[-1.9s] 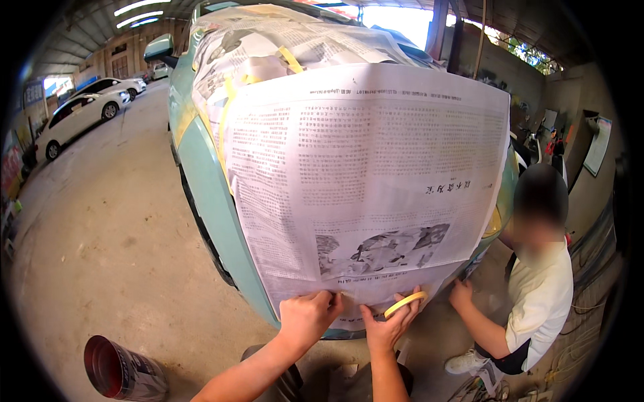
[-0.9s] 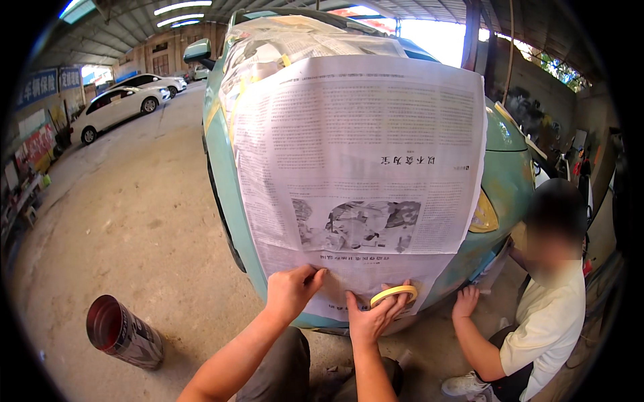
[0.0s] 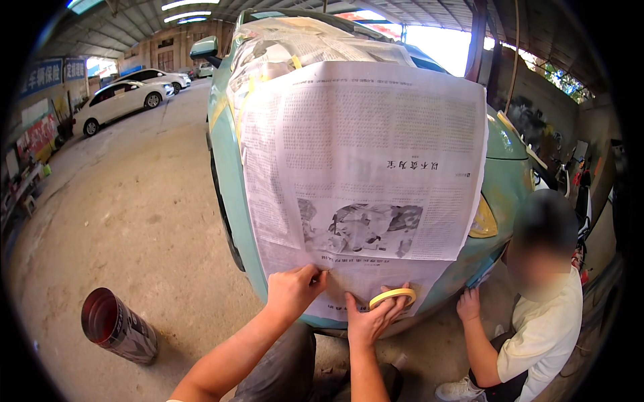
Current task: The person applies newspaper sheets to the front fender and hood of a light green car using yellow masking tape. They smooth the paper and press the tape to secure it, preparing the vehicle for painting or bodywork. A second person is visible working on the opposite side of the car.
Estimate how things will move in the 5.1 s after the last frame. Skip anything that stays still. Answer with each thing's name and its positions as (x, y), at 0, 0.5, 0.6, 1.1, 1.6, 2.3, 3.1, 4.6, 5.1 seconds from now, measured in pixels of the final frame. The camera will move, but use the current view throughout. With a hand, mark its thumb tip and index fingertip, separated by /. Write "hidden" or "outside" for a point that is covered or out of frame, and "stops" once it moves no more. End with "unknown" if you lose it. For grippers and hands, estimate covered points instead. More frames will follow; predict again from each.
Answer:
yellow masking tape roll: (392, 297) (392, 297) (393, 297) (413, 272) hidden hidden (419, 269) stops
left hand: (323, 274)/(312, 279) (320, 276)/(310, 281) (321, 275)/(311, 281) (327, 271)/(318, 274) (333, 265)/(322, 270) (334, 264)/(325, 268) (335, 259)/(325, 262) (332, 242)/(326, 252) (325, 219)/(320, 233)
right hand: (348, 294)/(385, 289) (350, 295)/(385, 289) (352, 293)/(388, 288) (361, 264)/(424, 255) unknown

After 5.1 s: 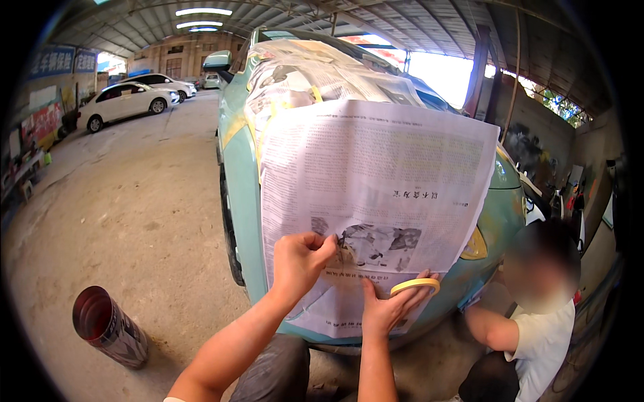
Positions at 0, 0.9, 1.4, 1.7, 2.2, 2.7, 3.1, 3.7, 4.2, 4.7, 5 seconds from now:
yellow masking tape roll: (416, 287) (417, 286) (417, 287) (417, 288) (415, 287) (415, 287) (415, 286) (417, 285) (457, 275) (497, 221) (509, 201)
large newspaper sheet: (370, 213) (373, 214) (373, 213) (375, 214) (373, 214) (371, 216) (374, 216) (373, 216) (373, 214) (375, 213) (402, 217)
left hand: (332, 239)/(326, 251) (335, 226)/(329, 245) (332, 224)/(325, 236) (332, 222)/(322, 230) (330, 221)/(322, 231) (329, 219)/(319, 226) (331, 222)/(327, 243) (342, 227)/(342, 245) (329, 237)/(332, 205) (337, 240)/(331, 201) unknown
right hand: (363, 279)/(430, 272) (369, 281)/(431, 272) (370, 283)/(430, 272) (368, 281)/(431, 272) (365, 281)/(430, 273) (360, 279)/(428, 273) (363, 281)/(429, 271) (365, 280)/(428, 271) (432, 260)/(474, 260) (477, 213)/(500, 200) (489, 193)/(516, 174)

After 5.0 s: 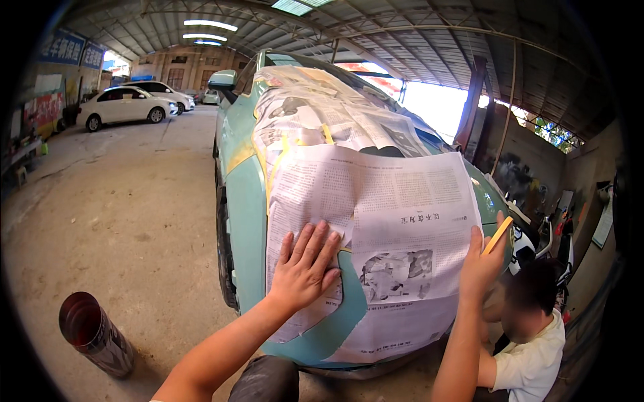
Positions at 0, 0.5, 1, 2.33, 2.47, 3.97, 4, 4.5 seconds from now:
yellow masking tape roll: (497, 236) (546, 226) (477, 397) (376, 392) (374, 370) (348, 308) (348, 308) (349, 315)
large newspaper sheet: (397, 251) (468, 240) (446, 362) hidden hidden hidden hidden hidden
narrow newspaper piece: hidden (307, 216) (295, 216) (314, 229) (314, 229) (290, 234) (289, 233) (295, 233)
right hand: (479, 229)/(504, 212) (533, 215)/(553, 206) outside/(479, 385) (349, 393)/(370, 386) (338, 363)/(360, 354) (319, 302)/(350, 289) stops

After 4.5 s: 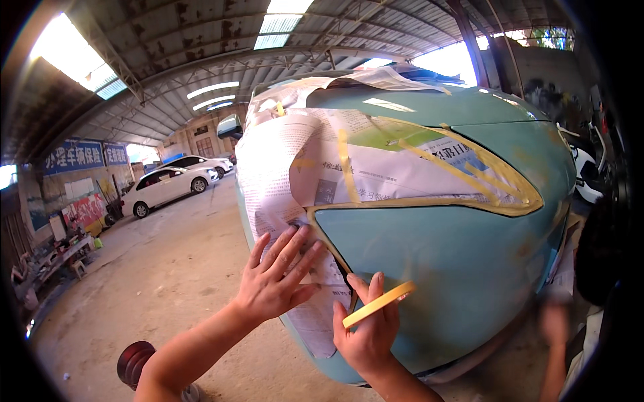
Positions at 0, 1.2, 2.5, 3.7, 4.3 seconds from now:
yellow masking tape roll: (378, 305) (303, 342) (313, 389) (318, 385) (317, 393)
narrow newspaper piece: (285, 219) (280, 239) stops
left hand: (318, 285)/(314, 246) (281, 316)/(309, 303) (288, 390)/(296, 379) (288, 386)/(300, 373) (285, 387)/(292, 383)
right hand: (336, 302)/(367, 273) (305, 379)/(303, 380) (315, 364)/(317, 382) (312, 360)/(315, 377) (307, 371)/(312, 384)

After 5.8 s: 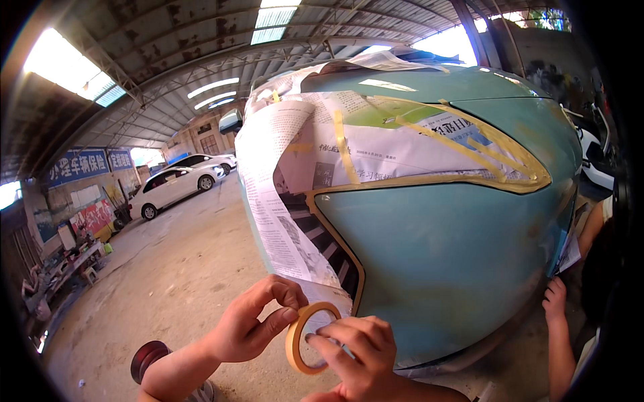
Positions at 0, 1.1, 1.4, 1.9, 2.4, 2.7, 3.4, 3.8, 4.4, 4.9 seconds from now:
yellow masking tape roll: (314, 338) (353, 296) (359, 289) (352, 291) (351, 295) (351, 294) (355, 299) (351, 299) (350, 302) (355, 298)
narrow newspaper piece: (277, 216) (279, 198) (282, 190) (273, 186) (272, 187) (273, 186) (273, 190) (266, 188) (267, 198) (268, 195)
left hand: (297, 313)/(293, 309) (312, 238)/(311, 231) (319, 225)/(315, 219) (311, 217)/(307, 212) (304, 219)/(300, 215) (303, 220)/(300, 215) (310, 216)/(304, 215) (304, 211)/(290, 211) (325, 230)/(303, 223) (324, 226)/(302, 216)
right hand: (300, 373)/(320, 339) (372, 301)/(361, 266) (386, 293)/(373, 259) (377, 290)/(362, 256) (371, 292)/(355, 259) (371, 293)/(354, 261) (375, 293)/(355, 261) (373, 294)/(351, 259) (372, 296)/(353, 263) (375, 299)/(363, 272)

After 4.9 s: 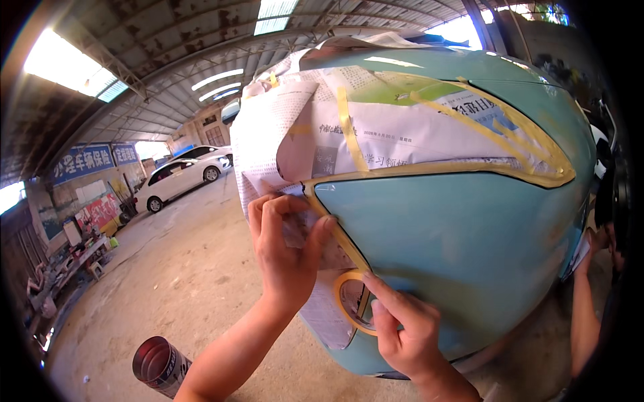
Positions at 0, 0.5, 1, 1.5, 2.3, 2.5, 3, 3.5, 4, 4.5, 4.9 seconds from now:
yellow masking tape roll: (359, 301) (371, 323) (364, 327) (362, 322) (364, 326) (331, 375) (361, 339) (331, 336) (336, 329) (339, 330) (348, 336)
narrow newspaper piece: (262, 186) (268, 195) (267, 198) (267, 193) (265, 198) (268, 196) (282, 212) (280, 209) (272, 206) stops
left hand: (326, 220)/(301, 208) (344, 244)/(304, 212) (354, 271)/(306, 216) (332, 245)/(303, 210) (370, 278)/(306, 209) (373, 276)/(311, 209) (343, 320)/(337, 305) (339, 299)/(340, 290) (355, 272)/(358, 264) (355, 271)/(345, 255) (352, 293)/(337, 261)
right hand: (382, 303)/(369, 274) (387, 310)/(375, 281) (382, 313)/(371, 282) (378, 310)/(369, 278) (379, 316)/(373, 294) (333, 355)/(325, 345) (364, 348)/(372, 334) (342, 344)/(348, 322) (350, 324)/(355, 297) (353, 324)/(359, 294) (362, 330)/(362, 311)

